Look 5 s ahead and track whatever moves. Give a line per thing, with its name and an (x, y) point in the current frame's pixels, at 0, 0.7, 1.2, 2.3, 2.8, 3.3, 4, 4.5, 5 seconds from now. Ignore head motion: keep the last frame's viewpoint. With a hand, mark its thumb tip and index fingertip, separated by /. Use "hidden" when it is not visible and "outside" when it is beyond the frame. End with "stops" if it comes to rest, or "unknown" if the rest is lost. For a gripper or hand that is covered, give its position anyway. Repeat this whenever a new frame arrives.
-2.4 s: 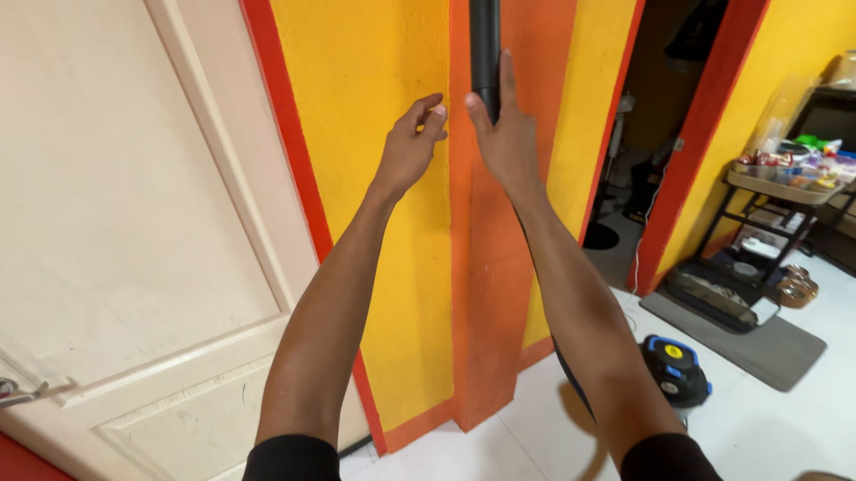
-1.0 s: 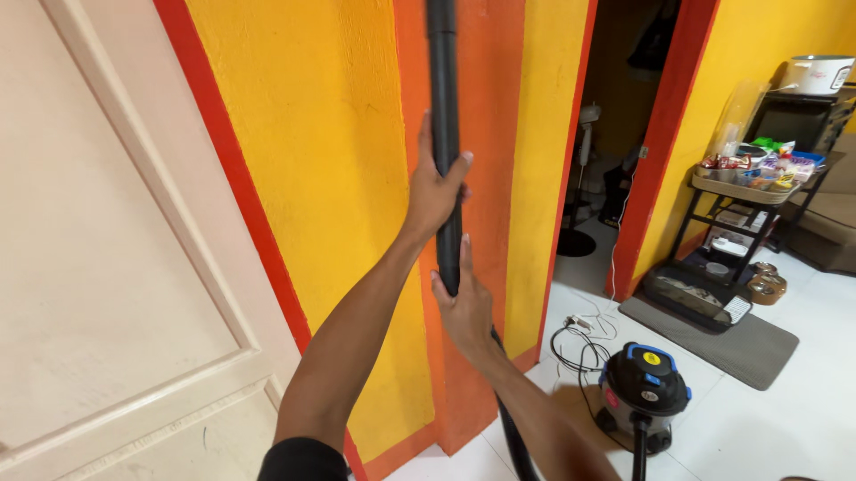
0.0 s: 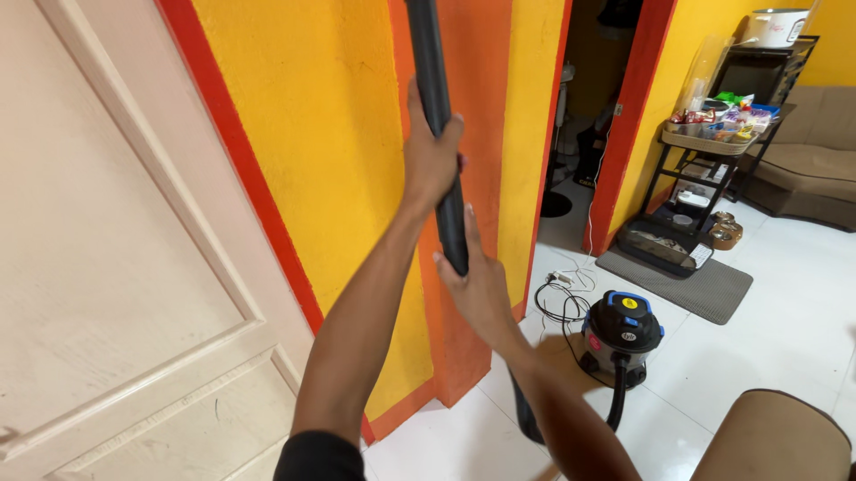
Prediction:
black vacuum wand with hose: (436, 107) (417, 121) (117, 96) (301, 177) (468, 295) (526, 258) (495, 283) (449, 432) outside
left hand: (459, 121)/(412, 79) (446, 147)/(409, 125) (172, 96)/(126, 86) (333, 197)/(288, 169) (498, 322)/(474, 303) (565, 280)/(541, 269) (526, 298)/(504, 288) (488, 453)/(471, 448) outside
right hand: (439, 261)/(475, 210) (418, 285)/(454, 224) (302, 281)/(281, 192) (335, 341)/(365, 273) (487, 416)/(501, 376) (547, 368)/(561, 337) (524, 388)/(529, 354) outside outside

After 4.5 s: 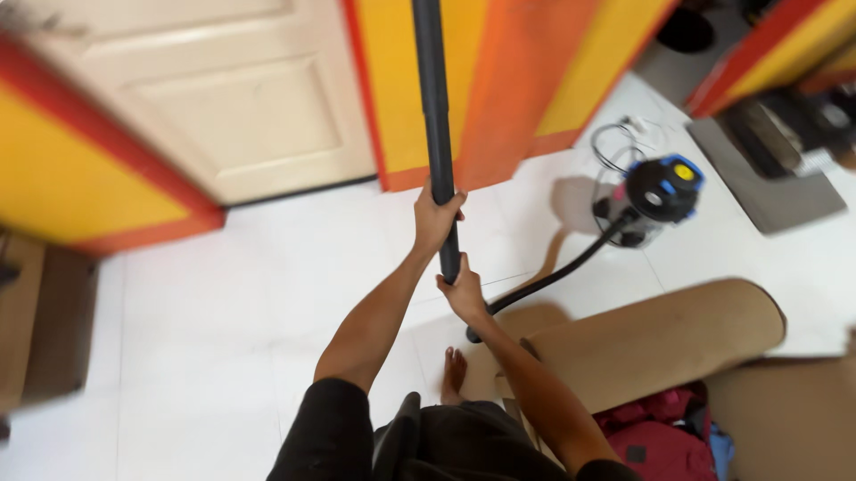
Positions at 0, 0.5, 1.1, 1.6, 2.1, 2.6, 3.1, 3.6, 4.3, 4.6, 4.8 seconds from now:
black vacuum wand with hose: (440, 171) (309, 351) (417, 279) (282, 338) (218, 459) (249, 448) outside outside outside (263, 400) (284, 339)
left hand: (463, 192)/(452, 186) (348, 341)/(342, 343) (438, 283)/(444, 293) (312, 321)/(309, 334) (245, 422)/(249, 439) (272, 418)/(272, 431) (342, 465)/(347, 480) outside (303, 472)/(290, 474) (323, 373)/(316, 363) (292, 341)/(280, 338)
right hand: (437, 276)/(453, 263) (412, 393)/(401, 366) (462, 344)/(454, 301) (354, 341)/(318, 321) (278, 392)/(243, 406) (313, 391)/(272, 406) (383, 416)/(345, 450) outside (335, 453)/(301, 456) (355, 367)/(336, 329) (416, 289)/(415, 259)

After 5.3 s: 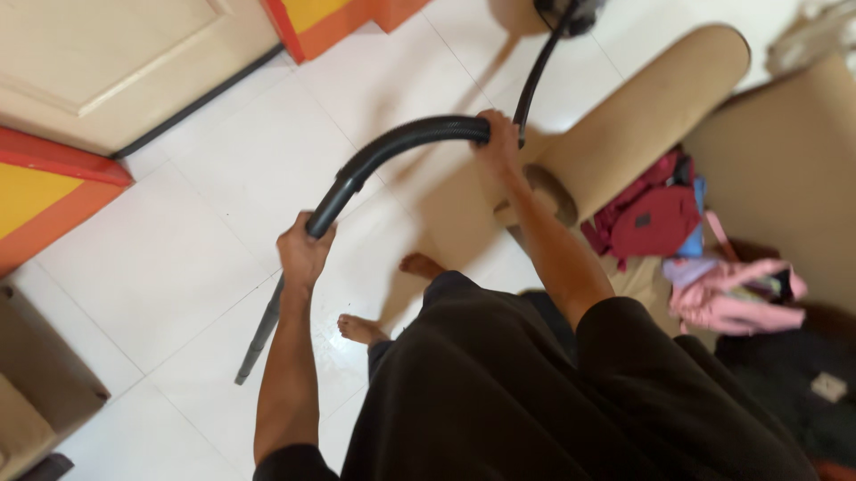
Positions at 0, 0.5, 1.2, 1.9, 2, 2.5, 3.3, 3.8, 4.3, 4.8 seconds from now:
black vacuum wand with hose: (321, 222) (277, 252) (191, 285) (75, 351) (72, 371) (146, 475) (117, 471) outside outside (235, 407)
black and blue vacuum canister: (568, 13) (568, 13) (534, 58) (504, 79) (498, 79) (513, 45) stops
left hand: (332, 227)/(319, 223) (282, 258)/(274, 256) (200, 288)/(190, 285) (101, 338)/(85, 340) (99, 357)/(85, 359) (209, 408)/(192, 414) (179, 415)/(156, 418) (217, 430)/(203, 436) (281, 443)/(267, 449) (297, 366)/(276, 369)
right hand: (472, 138)/(476, 124) (440, 180)/(446, 163) (362, 199)/(367, 176) (268, 262)/(276, 232) (257, 265)/(262, 234) (219, 415)/(201, 384) (179, 412)/(173, 393) (224, 413)/(201, 419) (303, 434)/(272, 438) (329, 382)/(303, 370)

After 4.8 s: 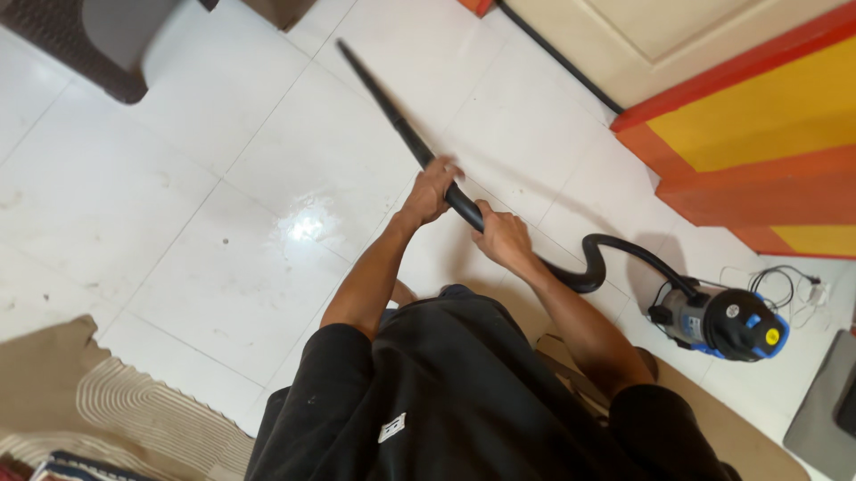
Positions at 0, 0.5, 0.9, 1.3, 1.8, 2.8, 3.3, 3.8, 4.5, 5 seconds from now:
black vacuum wand with hose: (421, 154) (507, 75) outside outside outside outside hidden hidden hidden hidden
left hand: (454, 198)/(457, 180) (531, 101)/(499, 75) outside outside outside unknown
right hand: (477, 231)/(478, 205) (508, 204)/(532, 179) outside outside outside (635, 26)/(652, 33) outside outside outside outside

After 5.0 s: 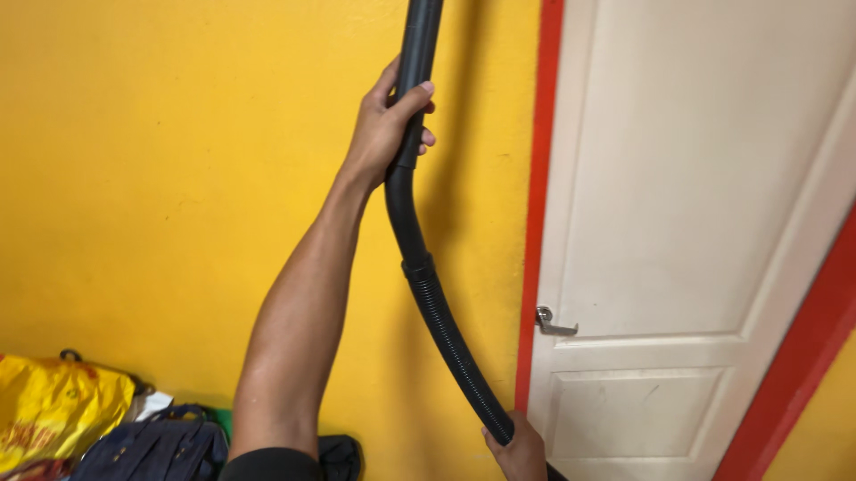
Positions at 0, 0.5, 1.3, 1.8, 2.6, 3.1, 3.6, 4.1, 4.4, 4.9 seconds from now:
black vacuum wand with hose: (415, 77) (246, 111) (122, 114) (243, 84) (159, 242) (120, 289) (115, 182) (340, 90) (485, 80) (714, 78)
left hand: (428, 89)/(406, 50) (255, 119)/(244, 95) (129, 120)/(104, 100) (236, 90)/(194, 57) (158, 248)/(133, 232) (127, 290)/(105, 280) (124, 196)/(83, 161) (332, 101)/(300, 54) (498, 97)/(458, 45) (762, 98)/(720, 30)
right hand: (485, 432)/(499, 426) (435, 421)/(452, 417) (366, 412)/(387, 396) (394, 403)/(420, 388) (342, 452)/(360, 428) (325, 479)/(339, 450) (340, 447)/(359, 415) (458, 436)/(490, 424) outside/(578, 474) outside

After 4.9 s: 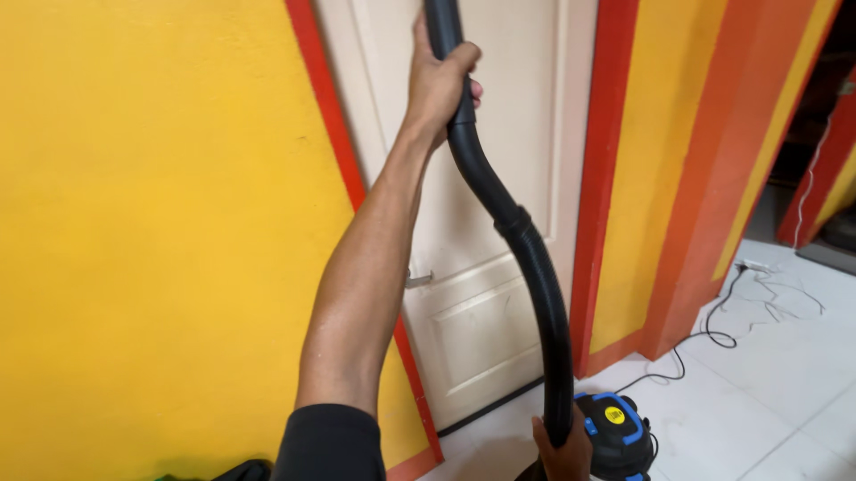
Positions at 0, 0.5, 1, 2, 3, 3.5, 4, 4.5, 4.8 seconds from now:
black vacuum wand with hose: (447, 40) (489, 181) (424, 281) outside outside outside hidden outside outside
left hand: (470, 57)/(430, 0) (512, 196)/(474, 153) (463, 278)/(408, 270) outside outside outside outside outside outside
right hand: (535, 420)/(564, 400) (589, 437)/(611, 417) (647, 422)/(655, 402) outside outside outside outside outside outside

